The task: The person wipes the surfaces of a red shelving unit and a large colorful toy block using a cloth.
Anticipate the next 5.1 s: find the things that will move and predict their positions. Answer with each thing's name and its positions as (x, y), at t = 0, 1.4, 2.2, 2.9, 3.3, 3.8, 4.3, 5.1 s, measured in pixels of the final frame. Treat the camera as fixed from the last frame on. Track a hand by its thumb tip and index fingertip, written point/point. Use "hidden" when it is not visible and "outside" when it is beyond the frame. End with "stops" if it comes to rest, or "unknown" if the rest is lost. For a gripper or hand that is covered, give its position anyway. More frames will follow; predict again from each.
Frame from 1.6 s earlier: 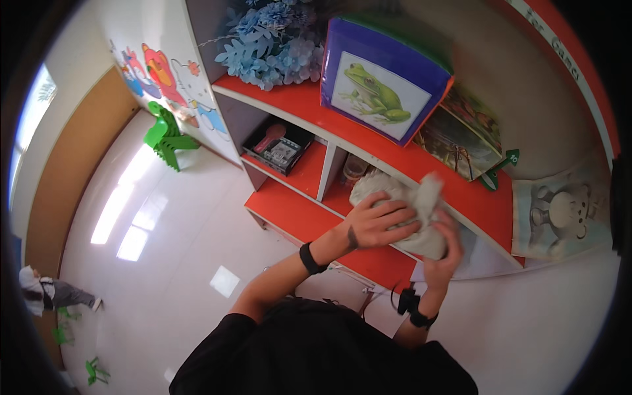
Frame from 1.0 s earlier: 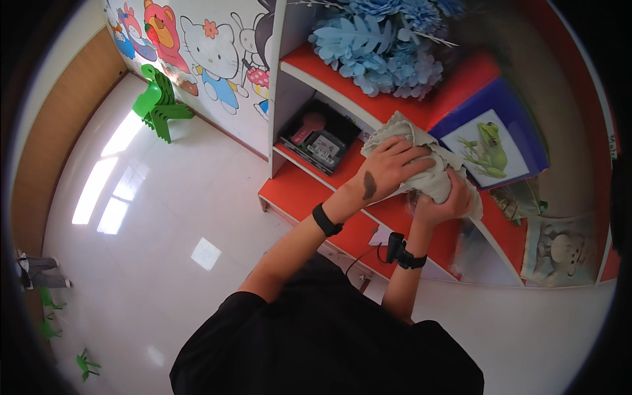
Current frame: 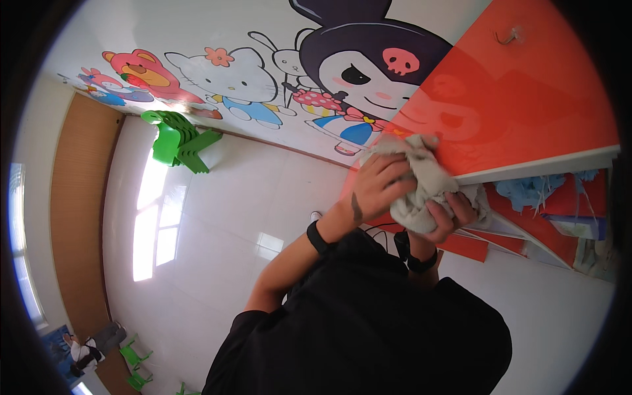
off-white cleaning cloth: (425, 184) (373, 282) (367, 284) (396, 320) (469, 298) (546, 246) (557, 255) (554, 254)
left hand: (407, 195)/(415, 188) (161, 8)/outside (274, 156)/(283, 130) (381, 321)/(418, 333) (453, 285)/(474, 289) (526, 248)/(542, 244) (542, 268)/(554, 258) (540, 269)/(553, 259)
right hand: (404, 203)/(430, 205) (380, 293)/(385, 300) (366, 293)/(376, 293) (388, 319)/(410, 316) (461, 309)/(481, 304) (539, 262)/(552, 251) (554, 265)/(559, 257) (553, 270)/(555, 257)

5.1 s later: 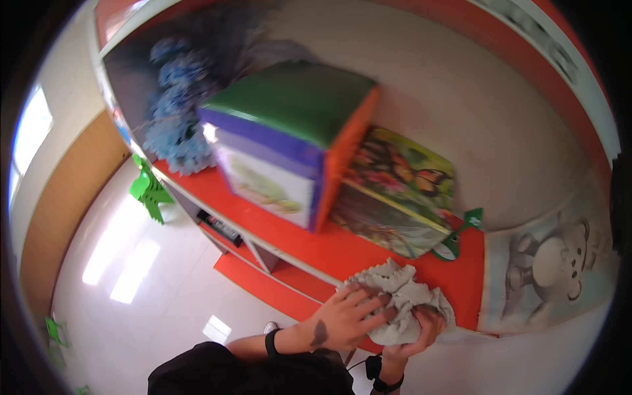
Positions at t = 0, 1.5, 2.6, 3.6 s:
off-white cleaning cloth: (398, 301) (327, 276) (391, 306) (334, 333)
left hand: (367, 326)/(392, 307) (279, 297)/(307, 273) unknown
right hand: (392, 326)/(415, 311) (332, 301)/(344, 277) (415, 323)/(431, 307) (354, 343)/(356, 326)

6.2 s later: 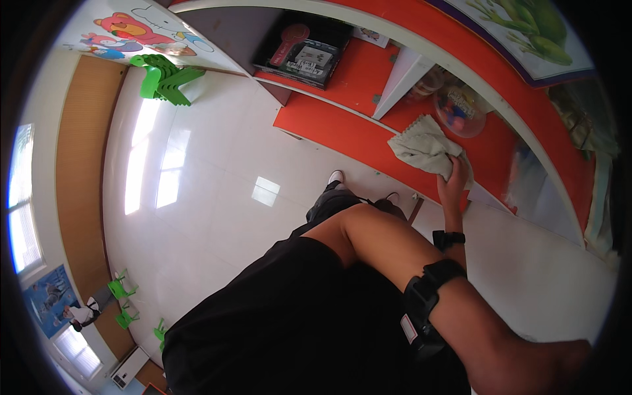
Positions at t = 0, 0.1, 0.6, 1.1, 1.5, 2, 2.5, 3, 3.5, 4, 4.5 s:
off-white cleaning cloth: (427, 148) (415, 144) (398, 136) (414, 148) (442, 155) (431, 153) (362, 153) (461, 112) (450, 98) (427, 154) (353, 251)
large colorful soft cube with frog picture: (523, 38) (523, 38) (523, 38) (523, 38) (523, 38) (523, 38) (523, 38) hidden outside (500, 22) (358, 89)
right hand: (439, 168)/(449, 154) (428, 163)/(438, 147) (411, 156)/(419, 137) (427, 165)/(433, 149) (443, 171)/(452, 156) (429, 177)/(436, 154) (386, 160)/(378, 139) (515, 127)/(544, 87) (497, 112)/(513, 68) (477, 155)/(505, 117) (402, 222)/(440, 183)

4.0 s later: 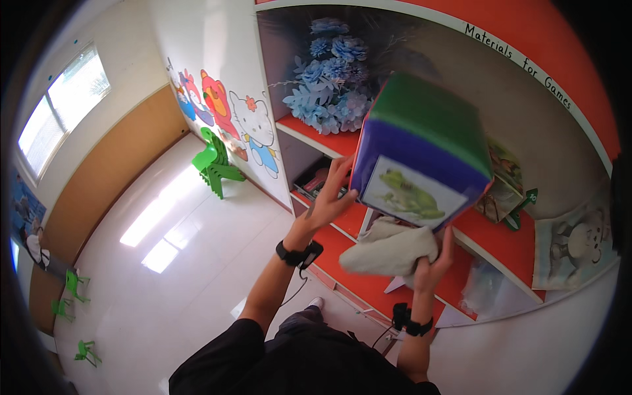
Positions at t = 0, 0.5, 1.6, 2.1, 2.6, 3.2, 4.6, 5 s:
off-white cleaning cloth: (391, 251) (329, 303) hidden (267, 277) (326, 304) (324, 315) (258, 265) (278, 287)
large colorful soft cube with frog picture: (420, 158) (354, 194) (261, 176) (264, 174) (314, 207) (296, 221) (252, 188) (308, 186)
left hand: (358, 195)/(358, 158) (296, 237)/(302, 227) (230, 207)/(219, 187) (216, 226)/(231, 213) (270, 250)/(257, 219) (254, 264)/(238, 238) (229, 224)/(243, 214) (251, 225)/(264, 205)
right hand: (426, 250)/(443, 221) (368, 287)/(395, 260) (264, 266)/(303, 236) (287, 291)/(338, 241) (353, 303)/(385, 262) (352, 314)/(354, 264) (280, 279)/(283, 232) (343, 293)/(370, 242)

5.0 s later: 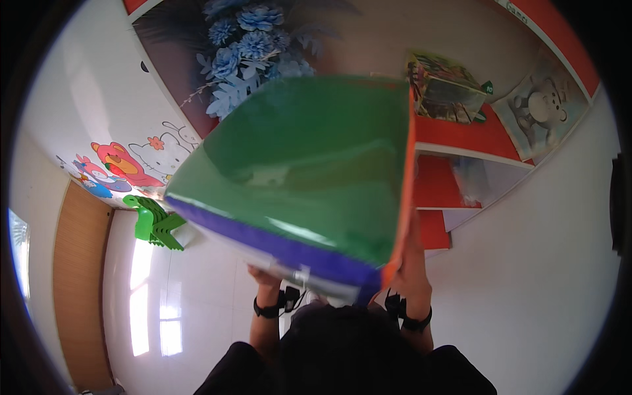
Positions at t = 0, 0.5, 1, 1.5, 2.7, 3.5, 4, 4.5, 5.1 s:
off-white cleaning cloth: (338, 301) (422, 202) (444, 189) (403, 148) (475, 153) (432, 143) (350, 143) (347, 142) (419, 146)
large colorful soft cube with frog picture: (301, 188) (377, 103) (382, 74) (378, 63) stops
left hand: (256, 262)/(248, 233) (326, 154)/(305, 133) (340, 124)/(320, 99) (343, 123)/(331, 94) (477, 170)/(474, 142) (421, 164)/(429, 136) (339, 162)/(340, 129) (332, 166)/(333, 132) (407, 168)/(411, 138)
right hand: (392, 261)/(395, 203) (450, 196)/(440, 165) (468, 183)/(464, 160) (426, 157)/(423, 135) (480, 167)/(482, 155) (436, 160)/(440, 145) (353, 160)/(357, 138) (352, 155)/(352, 129) (426, 163)/(429, 144)

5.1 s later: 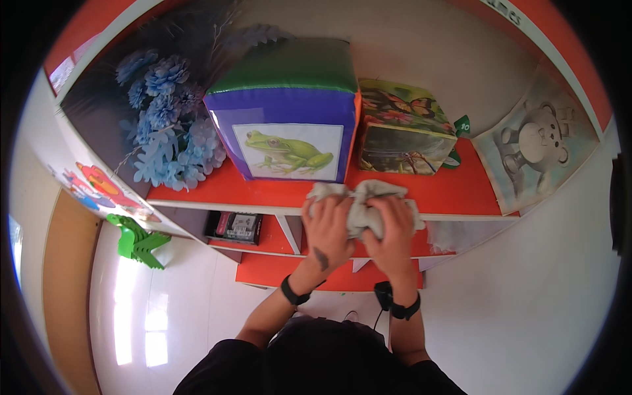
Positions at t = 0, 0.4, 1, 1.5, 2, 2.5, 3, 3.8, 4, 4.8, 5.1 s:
off-white cleaning cloth: (360, 207) (424, 211) (419, 212) (298, 209) (243, 207) (317, 206) (375, 242) (339, 254) (327, 255) (358, 255) (384, 252)
left hand: (346, 231)/(349, 198) (406, 235)/(416, 203) (402, 235)/(416, 204) (279, 232)/(282, 202) (228, 230)/(221, 203) (304, 230)/(299, 202) (363, 260)/(374, 243) (320, 269)/(333, 250) (312, 273)/(321, 254) (339, 272)/(349, 250) (374, 260)/(383, 244)
right hand: (367, 228)/(370, 206) (432, 225)/(434, 206) (433, 224)/(434, 203) (310, 229)/(310, 203) (246, 231)/(241, 201) (322, 233)/(325, 205) (382, 258)/(384, 243) (344, 269)/(341, 253) (332, 267)/(328, 254) (358, 267)/(360, 251) (388, 262)/(390, 249)

